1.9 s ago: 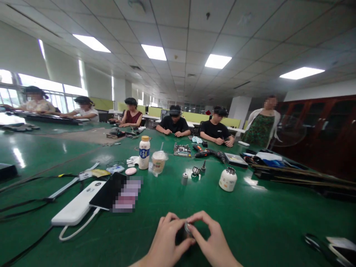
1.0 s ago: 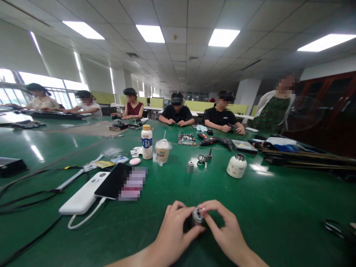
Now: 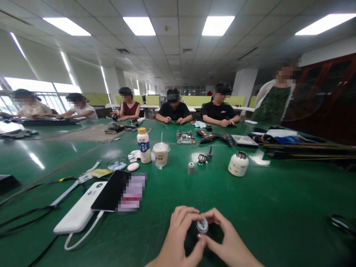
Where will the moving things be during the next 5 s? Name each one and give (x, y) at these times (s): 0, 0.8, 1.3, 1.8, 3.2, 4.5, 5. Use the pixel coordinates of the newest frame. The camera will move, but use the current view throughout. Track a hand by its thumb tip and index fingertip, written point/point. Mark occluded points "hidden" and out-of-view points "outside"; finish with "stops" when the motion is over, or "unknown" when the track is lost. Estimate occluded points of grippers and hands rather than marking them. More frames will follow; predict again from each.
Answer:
small silver cylindrical motor: (202, 226) (199, 214) (199, 215) (199, 217) (198, 211) stops
tiny metal screw: hidden (200, 208) (188, 192) (193, 197) hidden hidden hidden
left hand: (199, 242)/(205, 223) (198, 209)/(201, 207) (186, 194)/(190, 190) (189, 197)/(194, 193) (200, 221)/(201, 200) stops
right hand: (201, 234)/(200, 224) (198, 219)/(196, 212) (197, 227)/(193, 208) (198, 226)/(196, 211) (204, 222)/(197, 202) (209, 205)/(201, 189) (205, 205)/(203, 190)

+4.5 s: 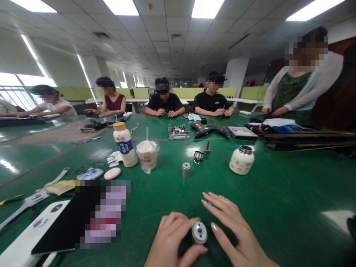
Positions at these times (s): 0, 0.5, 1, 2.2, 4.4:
left hand: (206, 252)/(202, 223) (205, 251)/(202, 222) (201, 246)/(204, 232) (203, 249)/(203, 228) (203, 243)/(203, 226)
right hand: (213, 225)/(201, 204) (207, 221)/(202, 199) (211, 256)/(194, 243) (207, 248)/(194, 232) (201, 248)/(195, 223)

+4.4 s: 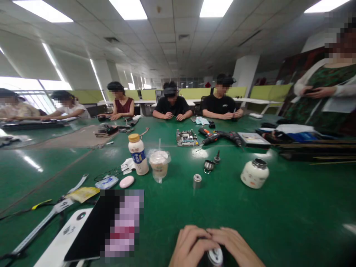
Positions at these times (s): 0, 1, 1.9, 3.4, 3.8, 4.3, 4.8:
tiny metal screw: hidden hidden hidden hidden (223, 216) (214, 251) (219, 233)
tiny metal screw: hidden (198, 226) (213, 245) hidden hidden hidden hidden
left hand: (220, 266)/(219, 247) (196, 228)/(199, 224) (212, 252)/(216, 249) outside/(222, 250) (219, 266)/(224, 252) (219, 265)/(224, 256) (218, 264)/(224, 252)
right hand: outside/(209, 241) outside/(206, 237) outside/(207, 238) (229, 219)/(225, 211) (226, 220)/(221, 216) (216, 253)/(213, 254) (221, 251)/(214, 237)

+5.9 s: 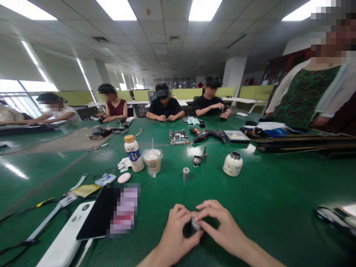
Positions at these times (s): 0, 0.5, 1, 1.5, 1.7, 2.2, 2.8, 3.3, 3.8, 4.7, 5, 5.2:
tiny metal screw: (196, 220) hidden hidden hidden hidden hidden hidden (207, 195) (196, 218) hidden hidden hidden
tiny metal screw: hidden hidden (187, 200) (200, 221) (196, 219) hidden hidden hidden hidden (196, 217) (185, 205) (185, 201)
left hand: (199, 231)/(202, 222) (198, 226)/(197, 212) (183, 206)/(187, 200) (194, 222)/(201, 218) (191, 219)/(198, 215) (201, 231)/(197, 209) (199, 229)/(198, 216) (202, 232)/(197, 217) (203, 231)/(198, 216) (192, 216)/(196, 214) (181, 206)/(184, 204) (182, 206)/(186, 202)
right hand: (198, 221)/(195, 222) (208, 211)/(202, 207) (197, 234)/(194, 220) (198, 232)/(194, 222) (197, 231)/(194, 221) (205, 226)/(197, 205) (197, 219)/(196, 219) (208, 197)/(208, 196) (198, 220)/(196, 220) (197, 232)/(195, 220) stops

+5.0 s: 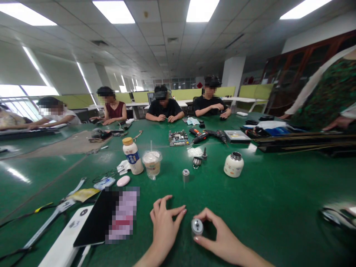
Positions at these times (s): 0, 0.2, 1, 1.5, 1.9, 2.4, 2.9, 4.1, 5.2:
tiny metal screw: hidden hidden hidden (197, 221) (207, 201) (196, 222) hidden hidden hidden
tiny metal screw: (185, 208) (186, 204) hidden hidden hidden hidden hidden (185, 207) (198, 222)
left hand: (181, 210)/(185, 207) (182, 209)/(187, 205) (200, 234)/(196, 222) (200, 235)/(195, 224) (202, 237)/(195, 224) (201, 235)/(195, 224) (202, 236)/(194, 220) (180, 209)/(183, 205) (194, 227)/(200, 220)
right hand: (198, 239)/(196, 223) (198, 239)/(196, 224) (209, 234)/(202, 228) (199, 220)/(200, 220) (209, 203)/(208, 200) (199, 223)/(197, 222) (206, 218)/(205, 212) (199, 239)/(194, 224) (203, 239)/(195, 217)

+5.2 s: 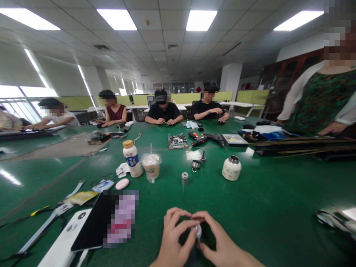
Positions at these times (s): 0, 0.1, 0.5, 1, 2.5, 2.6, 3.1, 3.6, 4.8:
tiny metal screw: (196, 225) hidden hidden hidden (196, 226) (197, 226) (187, 209) (185, 214) (188, 212)
left hand: (193, 230)/(199, 223) (194, 232)/(197, 220) (194, 236)/(196, 227) (195, 237)/(196, 228) (194, 228)/(196, 227) (194, 227)/(197, 226) (183, 214)/(187, 209) (185, 219)/(186, 202) (184, 215)/(189, 212)
right hand: (201, 242)/(193, 220) (205, 236)/(197, 215) (195, 230)/(192, 228) (208, 205)/(206, 204) (198, 239)/(195, 228) (197, 239)/(194, 228) (196, 241)/(196, 229) (198, 243)/(197, 230) (197, 243)/(191, 226)

